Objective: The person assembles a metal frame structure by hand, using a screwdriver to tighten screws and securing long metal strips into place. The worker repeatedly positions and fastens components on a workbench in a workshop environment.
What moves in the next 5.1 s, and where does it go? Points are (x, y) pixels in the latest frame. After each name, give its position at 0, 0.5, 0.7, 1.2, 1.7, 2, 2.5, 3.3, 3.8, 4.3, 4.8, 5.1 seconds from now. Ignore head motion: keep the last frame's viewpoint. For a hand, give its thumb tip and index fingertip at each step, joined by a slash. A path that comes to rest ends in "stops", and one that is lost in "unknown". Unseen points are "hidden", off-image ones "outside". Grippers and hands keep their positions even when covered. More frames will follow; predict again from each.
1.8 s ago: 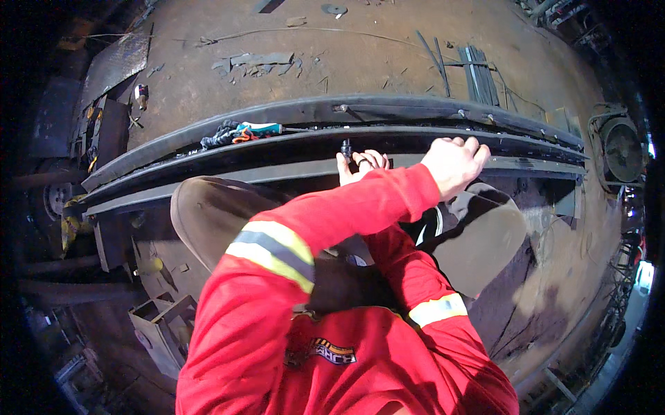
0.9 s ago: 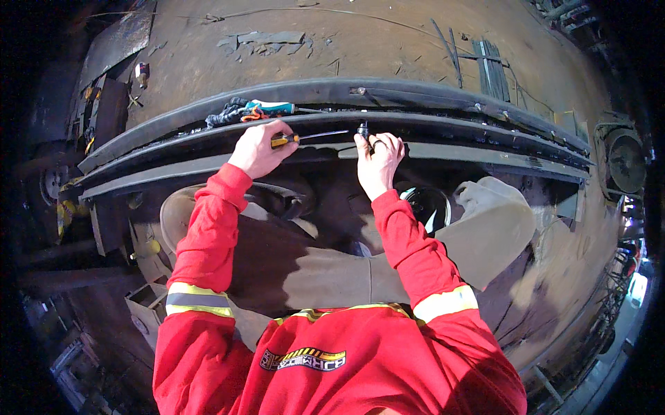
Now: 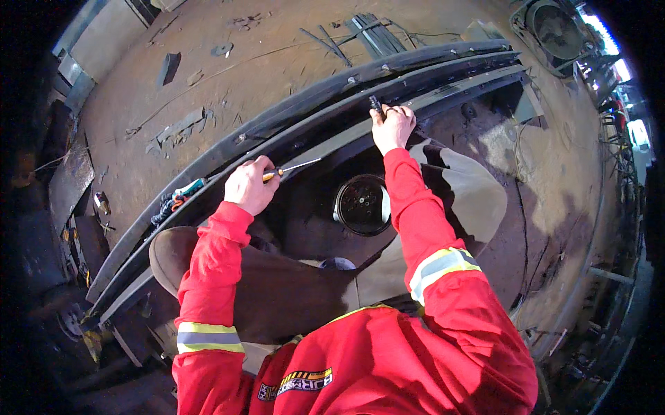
yellow and black screwdriver: (279, 172) (285, 163) (293, 153) (278, 146) stops
small black socket driver: (376, 105) (374, 109) (374, 109) (375, 111) (378, 114) (386, 110) (387, 114) (388, 115) (375, 109) (378, 109) (389, 115) (379, 109)
left hand: (276, 177)/(268, 170) (279, 171)/(273, 163) (295, 163)/(289, 151) (379, 109)/(370, 124) (382, 106)/(371, 121) (379, 105)/(368, 121) (379, 106)/(370, 122) (377, 103)/(369, 118) (379, 106)/(372, 120) (383, 104)/(374, 120) (378, 102)/(374, 118) (386, 110)/(373, 120)
right hand: (372, 112)/(382, 109) (370, 117)/(379, 113) (369, 113)/(379, 110) (373, 123)/(378, 112) (391, 123)/(391, 115) (384, 121)/(385, 115) (368, 125)/(384, 113) (375, 123)/(388, 111) (375, 122)/(385, 114) stops

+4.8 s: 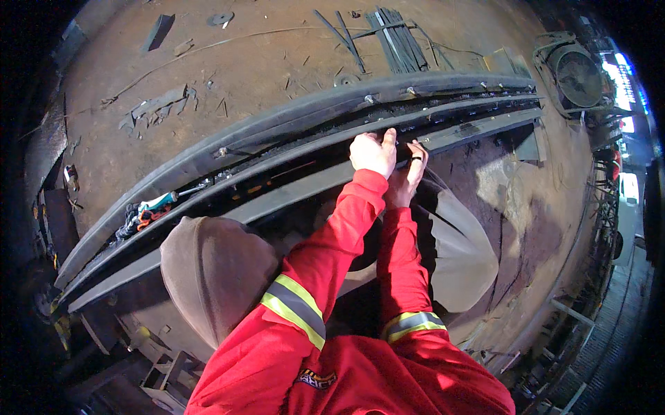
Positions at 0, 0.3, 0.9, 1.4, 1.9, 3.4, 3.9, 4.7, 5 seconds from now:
small black socket driver: (400, 148) (391, 139) (387, 144) (390, 142) (390, 135) (394, 136) (393, 142) (393, 145) (392, 137)
left hand: (392, 130)/(382, 147) (400, 143)/(381, 150) (367, 134)/(375, 115) (368, 136)/(375, 120) stops
right hand: (385, 155)/(402, 145) (389, 152)/(400, 142) (378, 146)/(391, 142) (383, 143)/(397, 141) (385, 146)/(390, 145) (390, 141)/(397, 149) (384, 149)/(399, 131) (382, 144)/(398, 139) (388, 139)/(389, 142)

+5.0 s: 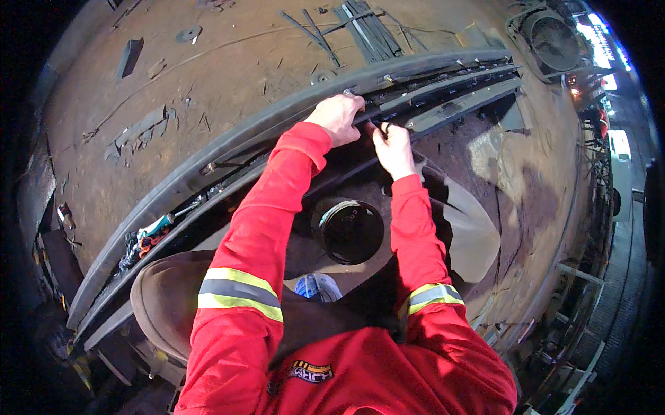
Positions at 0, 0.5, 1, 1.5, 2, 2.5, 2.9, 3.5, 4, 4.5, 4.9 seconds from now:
left hand: (354, 130)/(356, 115) (352, 129)/(355, 113) (353, 128)/(356, 111) (353, 130)/(356, 113) (353, 130)/(356, 112) (352, 129)/(355, 109) (353, 130)/(357, 111) (354, 129)/(356, 109) (354, 129)/(359, 112) (363, 126)/(367, 107) (366, 127)/(368, 106)
right hand: (372, 129)/(373, 132) (375, 133)/(383, 129) (365, 139)/(379, 125) (366, 132)/(373, 139) (368, 132)/(379, 127) (364, 135)/(377, 122) (370, 135)/(376, 126) (369, 136)/(377, 122) (373, 132)/(379, 132) (383, 132)/(387, 123) (381, 129)/(389, 128)

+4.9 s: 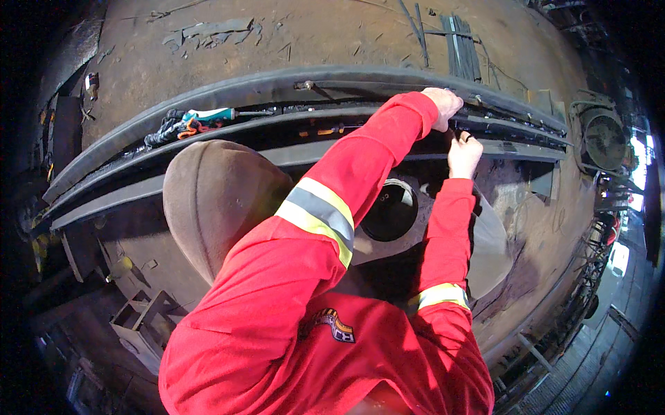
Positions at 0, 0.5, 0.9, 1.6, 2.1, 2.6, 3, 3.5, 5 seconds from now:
small black socket driver: (456, 133) (450, 127) (452, 133) (447, 133) (452, 132) (445, 155) hidden hidden hidden
left hand: (444, 126)/(452, 111) (439, 122)/(447, 109) (436, 123)/(444, 109) (436, 123)/(445, 108) (434, 123)/(443, 110) (427, 119)/(436, 98) (384, 87)/(382, 81) (360, 153)/(353, 121) (208, 119)/(207, 103)
right hand: (451, 134)/(457, 137) (448, 131)/(454, 128) (442, 132)/(450, 134) (443, 135)/(455, 129) (442, 133)/(445, 137) (437, 157)/(443, 154) (201, 404)/(188, 380) (265, 355)/(261, 340) (257, 163)/(254, 150)

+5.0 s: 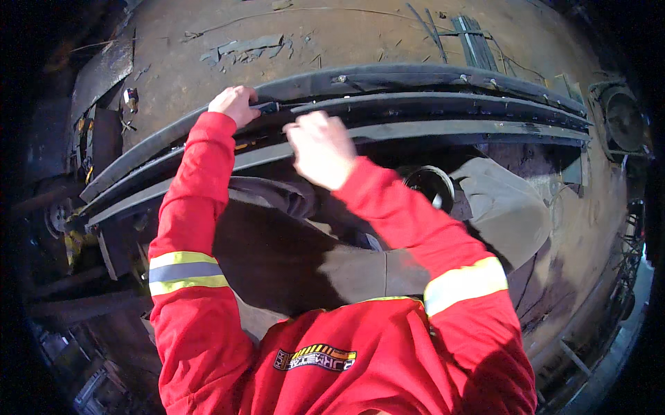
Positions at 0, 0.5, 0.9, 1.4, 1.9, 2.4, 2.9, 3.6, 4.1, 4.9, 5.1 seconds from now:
teal and white screwdriver: (262, 108) (265, 90) (270, 81) (295, 80) (322, 94) (323, 96) (332, 99) (347, 100) (350, 101) (351, 111) (346, 105)
left hand: (255, 114)/(253, 101) (255, 95)/(253, 82) (264, 76)/(259, 64) (288, 79)/(285, 65) (320, 90)/(315, 75) (322, 89)/(316, 75) (333, 94)/(323, 81) (351, 94)/(340, 74) (356, 101)/(349, 80) (355, 108)/(343, 88) (351, 110)/(327, 94)
right hand: (302, 146)/(300, 135) (363, 147)/(363, 138) (358, 152)/(356, 140) (356, 155)/(352, 138) (356, 152)/(355, 138) (357, 146)/(354, 136) (361, 145)/(358, 133) (357, 149)/(359, 138) (367, 142)/(367, 133) (350, 143)/(343, 139) (348, 148)/(343, 144)

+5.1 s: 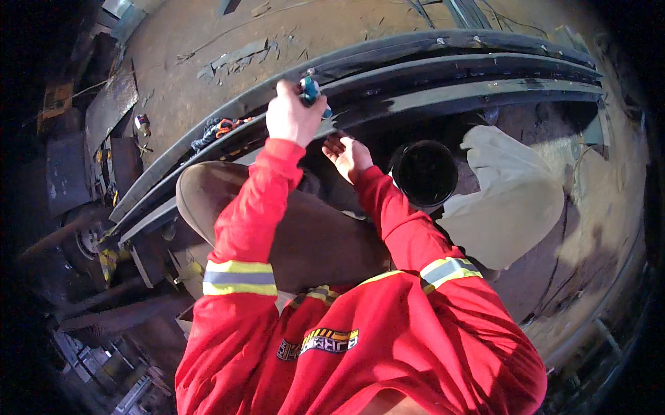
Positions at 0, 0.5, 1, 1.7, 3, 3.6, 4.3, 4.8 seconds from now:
teal and white screwdriver: (315, 96) (315, 96) (306, 92) (300, 80) (335, 83) (344, 82) (343, 90) (360, 74)
left hand: (323, 100)/(297, 91) (332, 112)/(321, 109) (323, 106)/(314, 108) (329, 82)/(315, 70) (343, 79)/(321, 68) (343, 77)/(331, 70) (344, 90)/(326, 78) (359, 70)/(341, 56)
right hand: (340, 136)/(335, 132) (340, 135)/(334, 131) (336, 130)/(331, 131) (458, 87)/(450, 95) (452, 83)/(447, 96) (457, 85)/(449, 97) (467, 89)/(460, 105) (456, 87)/(448, 97)

